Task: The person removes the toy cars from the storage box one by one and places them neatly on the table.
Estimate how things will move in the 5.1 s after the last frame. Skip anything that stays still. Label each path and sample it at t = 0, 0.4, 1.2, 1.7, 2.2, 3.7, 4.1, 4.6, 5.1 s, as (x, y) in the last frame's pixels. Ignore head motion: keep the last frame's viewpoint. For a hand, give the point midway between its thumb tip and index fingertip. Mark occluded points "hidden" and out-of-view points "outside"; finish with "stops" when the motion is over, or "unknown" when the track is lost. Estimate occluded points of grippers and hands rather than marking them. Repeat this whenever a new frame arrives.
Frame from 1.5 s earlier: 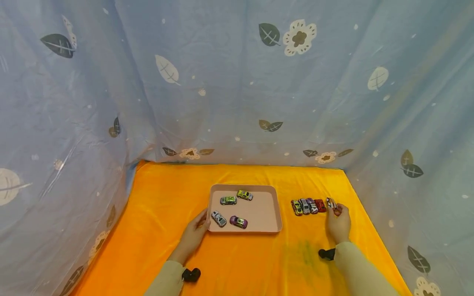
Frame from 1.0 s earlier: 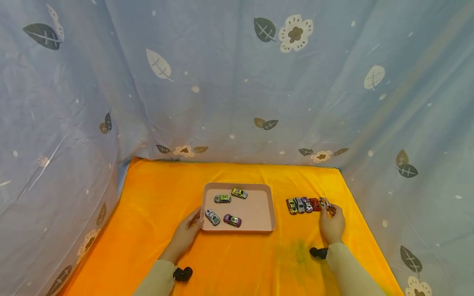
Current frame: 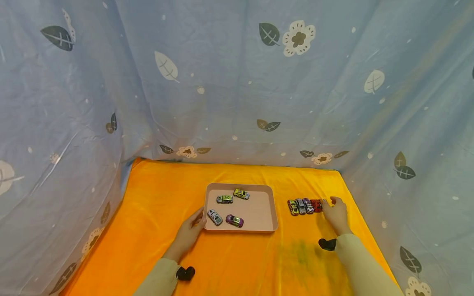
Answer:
purple toy car: (235, 220) (235, 220) (235, 220) (235, 220) (235, 221) (250, 208) (280, 204) (297, 216) (300, 224)
right hand: (329, 200) (291, 191) (248, 205) (241, 211) (238, 219) (254, 212) (283, 209) (301, 220) (303, 229)

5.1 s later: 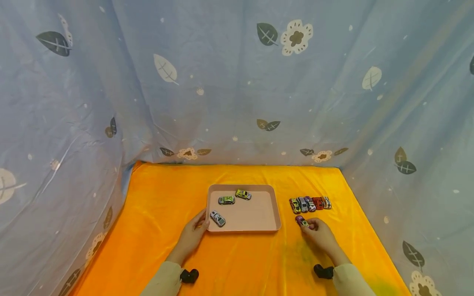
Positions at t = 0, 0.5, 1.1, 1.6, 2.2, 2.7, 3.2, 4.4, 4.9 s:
right hand: (306, 227) (305, 229) (309, 231) (305, 228) (305, 226) (303, 216) (264, 203) (246, 196) (244, 198)

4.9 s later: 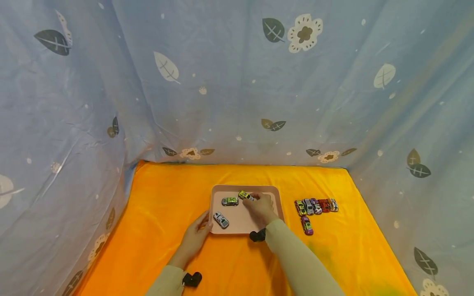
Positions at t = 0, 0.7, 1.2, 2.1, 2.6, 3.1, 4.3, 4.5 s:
yellow toy car: (246, 196) (246, 196) (263, 199) (310, 215) (318, 220) (318, 222) (315, 224) (315, 225)
right hand: (248, 200) (247, 202) (265, 205) (309, 214) (320, 221) stops

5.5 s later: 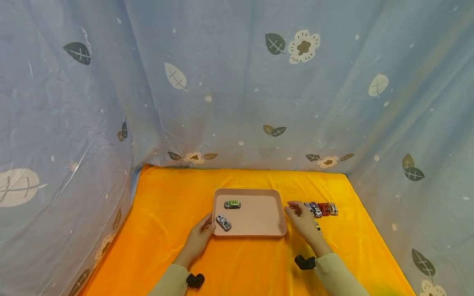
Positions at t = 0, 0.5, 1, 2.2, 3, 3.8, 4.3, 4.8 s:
green and silver toy car: (233, 204) (233, 204) (233, 204) (234, 208) (253, 203) (291, 205) (323, 213) (327, 223)
right hand: (288, 206) (260, 208) (239, 205) (234, 212) (251, 207) (290, 206) (324, 214) (329, 228)

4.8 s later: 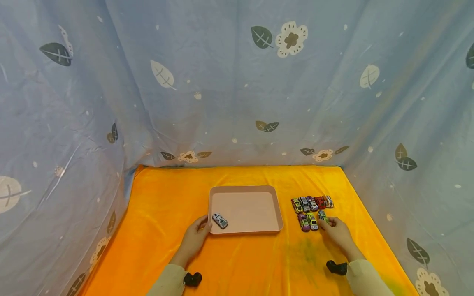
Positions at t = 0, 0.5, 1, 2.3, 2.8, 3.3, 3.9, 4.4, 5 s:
right hand: (325, 221) (324, 220) (323, 220) (324, 220) (317, 212) (265, 208) (228, 218) (222, 223) (223, 224)

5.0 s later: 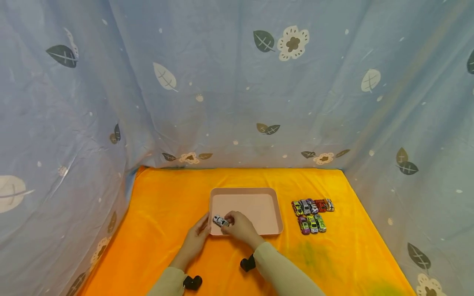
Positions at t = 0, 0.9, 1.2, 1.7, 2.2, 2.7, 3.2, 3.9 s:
silver-white toy car: (221, 222) (256, 206) (272, 203) (297, 207) (319, 212) (334, 217) (330, 219) (327, 220)
right hand: (224, 226) (257, 212) (274, 208) (298, 210) (321, 215) (338, 224) (334, 224) (334, 224)

